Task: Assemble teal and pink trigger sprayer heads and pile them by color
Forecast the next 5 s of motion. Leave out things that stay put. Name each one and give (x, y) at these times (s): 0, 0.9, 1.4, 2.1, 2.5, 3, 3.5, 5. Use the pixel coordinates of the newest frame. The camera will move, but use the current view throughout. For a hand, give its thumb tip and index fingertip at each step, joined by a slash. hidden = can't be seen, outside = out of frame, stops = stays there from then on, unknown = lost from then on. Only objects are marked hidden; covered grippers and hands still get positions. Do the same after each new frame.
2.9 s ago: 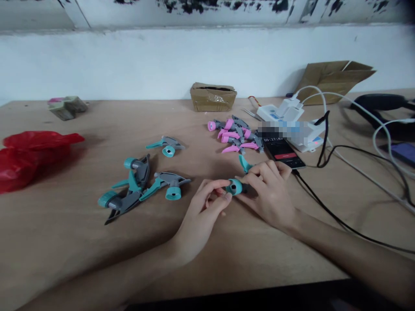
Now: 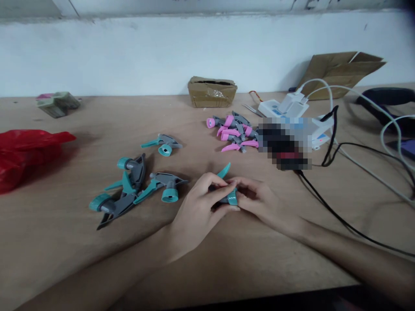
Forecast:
teal and grey trigger sprayer head: (224, 192) (225, 188) (230, 188) (236, 188) (234, 192) (233, 195) (234, 194) (236, 192)
left hand: (231, 204)/(244, 186) (232, 203)/(240, 191) (233, 204)/(246, 192) (233, 205)/(235, 186) (239, 210)/(238, 190) (239, 211)/(239, 190) (236, 207)/(239, 191) (218, 195)/(230, 190)
right hand: (230, 198)/(225, 195) (231, 205)/(226, 186) (235, 206)/(230, 185) (242, 205)/(236, 194) (241, 203)/(233, 199) (235, 204)/(230, 199) (241, 207)/(234, 194) (233, 198)/(224, 178)

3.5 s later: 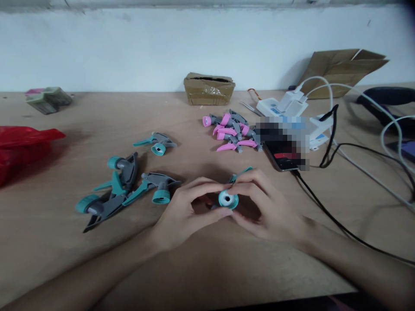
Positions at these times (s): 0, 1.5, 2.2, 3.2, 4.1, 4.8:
teal and grey trigger sprayer head: (227, 197) (230, 195) (232, 197) (237, 197) (235, 199) (230, 198)
left hand: (229, 211)/(233, 194) (211, 198)/(223, 193) (209, 189)/(220, 192) (221, 188)/(219, 187) (220, 190)/(224, 192) (216, 189)/(219, 190)
right hand: (235, 210)/(227, 197) (227, 201)/(217, 181) (226, 195)/(219, 184) (228, 197)/(222, 187) (227, 198)/(218, 191) (223, 198)/(217, 192)

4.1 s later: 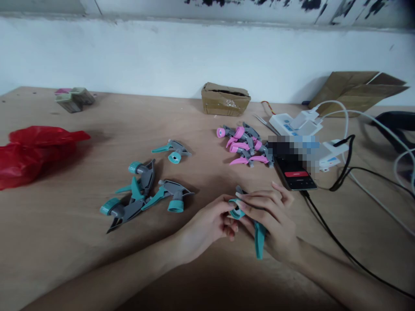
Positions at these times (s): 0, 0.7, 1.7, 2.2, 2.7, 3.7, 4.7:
teal and grey trigger sprayer head: (250, 216) (245, 215) (240, 203) (239, 212) (232, 216) (234, 216) (228, 204)
small white ring gasket: hidden hidden (236, 201) (238, 211) hidden hidden hidden
left hand: (235, 206)/(238, 207) (232, 204)/(234, 205) (235, 210)/(235, 195) (237, 220)/(242, 201) (238, 226)/(238, 210) (239, 225)/(240, 213) (231, 212)/(233, 202)
right hand: (241, 213)/(235, 208) (237, 213)/(233, 208) (245, 210)/(241, 196) (248, 220)/(240, 209) (243, 226)/(232, 199) (250, 229)/(234, 209) (244, 212)/(246, 206)

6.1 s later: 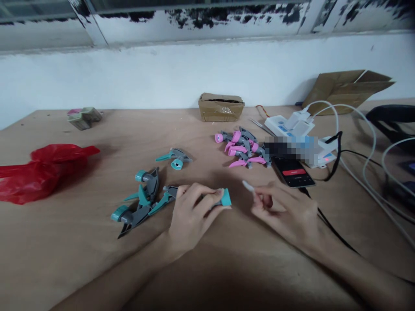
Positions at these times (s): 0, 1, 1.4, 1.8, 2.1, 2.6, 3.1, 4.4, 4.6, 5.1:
teal and grey trigger sprayer head: (221, 199) (231, 202) (232, 203) (224, 202) (223, 201) (223, 200) (227, 202) (217, 205) (218, 203) (171, 154)
small white ring gasket: (248, 186) (236, 206) (237, 208) (230, 203) (228, 201) (227, 200) (228, 202) (222, 201) (221, 200) (169, 154)
left hand: (225, 204)/(224, 195) (225, 211)/(232, 200) (228, 213)/(235, 201) (225, 210)/(229, 196) (226, 209)/(229, 190) (225, 208)/(228, 191) (226, 211)/(228, 196) (225, 210)/(224, 189) (223, 205)/(226, 189) (171, 157)/(174, 146)
right hand: (257, 200)/(250, 198) (246, 210)/(250, 215) (243, 208)/(249, 217) (235, 201)/(244, 209) (234, 198)/(240, 201) (232, 198)/(233, 195) (234, 190)/(235, 192) (226, 195)/(221, 185) (234, 182)/(230, 163) (236, 175)/(234, 157)

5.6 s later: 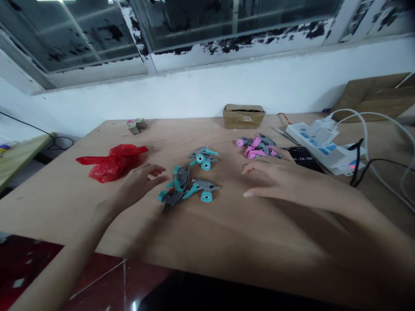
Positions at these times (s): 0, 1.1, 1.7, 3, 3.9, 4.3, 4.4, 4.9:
teal and grey trigger sprayer head: (172, 199) (171, 208) (225, 206) (255, 205) (256, 208) stops
teal and grey trigger sprayer head: (203, 187) (201, 189) (247, 203) (251, 216) stops
left hand: (170, 178)/(167, 174) (167, 212)/(162, 203) (217, 209)/(214, 200) (243, 206)/(243, 199) (248, 212)/(249, 204) (250, 213)/(252, 205) (248, 212)/(251, 204) (248, 215)/(251, 204)
right hand: (247, 193)/(245, 178) (199, 219)/(196, 192) (250, 238)/(242, 200) (245, 209)/(243, 194) (252, 208)/(252, 207) (254, 204)/(258, 209) (254, 203)/(257, 208) (256, 204)/(257, 205)

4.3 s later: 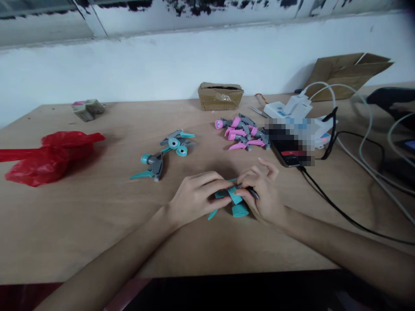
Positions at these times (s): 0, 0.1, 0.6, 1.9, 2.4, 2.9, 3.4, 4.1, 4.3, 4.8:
teal and grey trigger sprayer head: (242, 193) (241, 193) (241, 190) (239, 187) (238, 184) (241, 176) (246, 174) (243, 180) stops
small white ring gasket: hidden hidden hidden hidden hidden (219, 176) (235, 179) stops
left hand: (232, 198)/(234, 189) (230, 197)/(233, 188) (230, 201)/(233, 188) (231, 189)/(232, 184) (228, 188)/(224, 194) (218, 176)/(218, 182) (229, 179)/(233, 182) (231, 182)/(226, 182) (231, 185)/(231, 182) (231, 186)/(232, 181)
right hand: (236, 188)/(240, 193) (236, 187)/(239, 192) (237, 187)/(239, 188) (234, 189)/(234, 187) (231, 186)/(231, 183) (238, 175)/(236, 173) (247, 166)/(243, 172) (242, 174)/(238, 177) stops

